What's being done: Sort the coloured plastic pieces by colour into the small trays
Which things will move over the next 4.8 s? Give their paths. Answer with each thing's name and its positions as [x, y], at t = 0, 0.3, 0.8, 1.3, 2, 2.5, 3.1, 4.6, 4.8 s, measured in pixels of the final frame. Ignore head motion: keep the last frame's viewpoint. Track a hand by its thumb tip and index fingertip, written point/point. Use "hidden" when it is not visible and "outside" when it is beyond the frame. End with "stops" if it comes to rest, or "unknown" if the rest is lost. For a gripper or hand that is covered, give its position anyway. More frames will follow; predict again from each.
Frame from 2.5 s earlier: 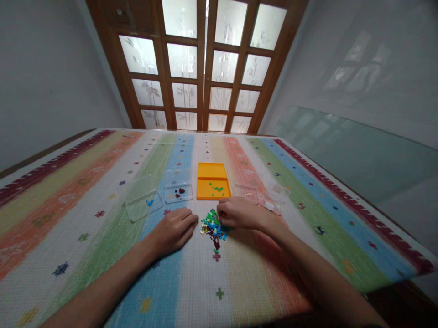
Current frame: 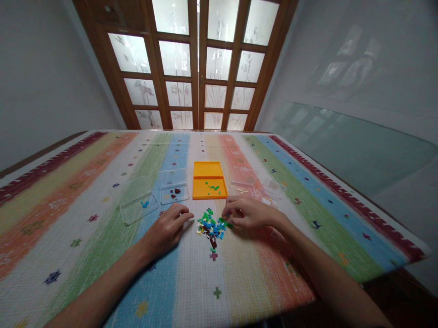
left hand: [183, 220]/[195, 219] [184, 220]/[194, 220] [186, 221]/[194, 221] [189, 223]/[195, 220] stops
right hand: [232, 220]/[224, 222] [234, 229]/[233, 226] [229, 224]/[229, 227] [218, 223]/[215, 224] [204, 236]/[201, 233] [199, 237]/[205, 232] [198, 236]/[202, 234] [204, 238]/[199, 237] [203, 240]/[199, 241]

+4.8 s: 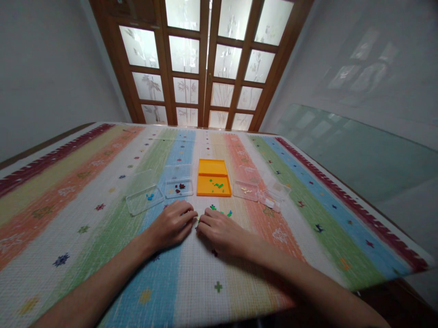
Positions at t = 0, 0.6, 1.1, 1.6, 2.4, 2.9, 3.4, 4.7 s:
small white plastic piece: hidden hidden hidden [263, 177] [275, 195] [273, 195] hidden hidden
left hand: [195, 218]/[198, 220] [194, 218]/[197, 220] [194, 218]/[198, 219] [193, 219]/[197, 219] [192, 218]/[197, 219] [192, 217]/[197, 217] [193, 219]/[198, 218] [209, 223]/[217, 222]
right hand: [205, 235]/[201, 236] [204, 234]/[200, 234] [207, 231]/[201, 232] [264, 179]/[263, 182] [276, 197]/[272, 199] [280, 199]/[270, 197] [256, 196]/[247, 197] [234, 215]/[226, 217]

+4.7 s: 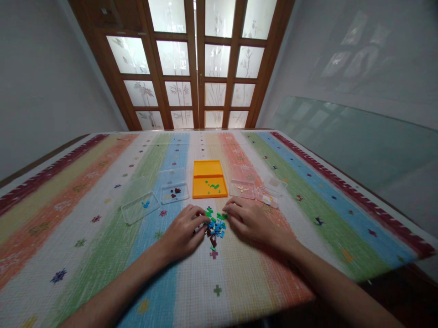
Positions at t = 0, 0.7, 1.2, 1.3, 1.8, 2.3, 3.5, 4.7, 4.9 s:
small blue plastic pieces: hidden hidden hidden hidden hidden hidden [213, 224] [144, 198] [143, 200]
left hand: [206, 226]/[214, 224] [207, 225]/[218, 225] [209, 227]/[216, 223] [210, 227]/[217, 224] [209, 227]/[215, 226] [210, 228]/[214, 227] [209, 227]/[218, 225] [145, 200]/[148, 193] [145, 200]/[148, 194]

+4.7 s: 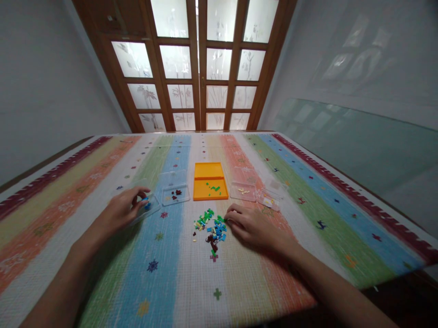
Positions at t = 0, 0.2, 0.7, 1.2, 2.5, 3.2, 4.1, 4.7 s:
left hand: [147, 201]/[149, 195] [147, 202]/[150, 196] [144, 202]/[149, 198] [148, 211]/[151, 213] [146, 202]/[145, 204] [189, 231]/[191, 232] [195, 235]/[194, 233] [198, 235]/[201, 238]

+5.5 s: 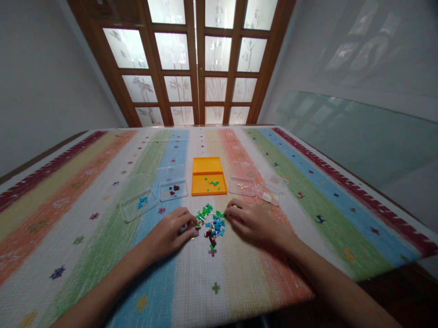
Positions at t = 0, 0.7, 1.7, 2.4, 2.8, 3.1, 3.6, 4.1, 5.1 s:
left hand: [197, 231]/[199, 230] [197, 232]/[201, 229] [197, 231]/[200, 232] [196, 228]/[203, 230] [196, 228]/[204, 231] [196, 229]/[203, 235] [197, 228]/[201, 235] [194, 230]/[201, 236] [167, 188]/[170, 189]

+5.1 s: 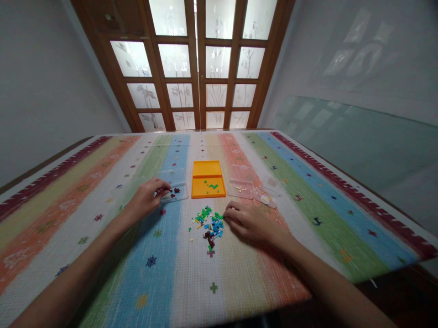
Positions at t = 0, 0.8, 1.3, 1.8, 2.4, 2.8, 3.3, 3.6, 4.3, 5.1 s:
small green plastic piece: [207, 209] [207, 209] [207, 209] [207, 209] [207, 209] [208, 209] [210, 206] [212, 204] [215, 185] [215, 186]
left hand: [167, 191]/[170, 192] [171, 189]/[173, 190] [181, 217]/[172, 229] [178, 215]/[171, 227] [179, 216]/[171, 228] [181, 218]/[172, 229] stops
right hand: [230, 220]/[226, 223] [230, 220]/[225, 223] [227, 216]/[224, 220] [213, 210]/[205, 209] [213, 210]/[207, 212] [213, 209]/[211, 211] [213, 207]/[213, 211] [214, 206]/[212, 208] [221, 186]/[213, 185] [220, 207]/[214, 211]

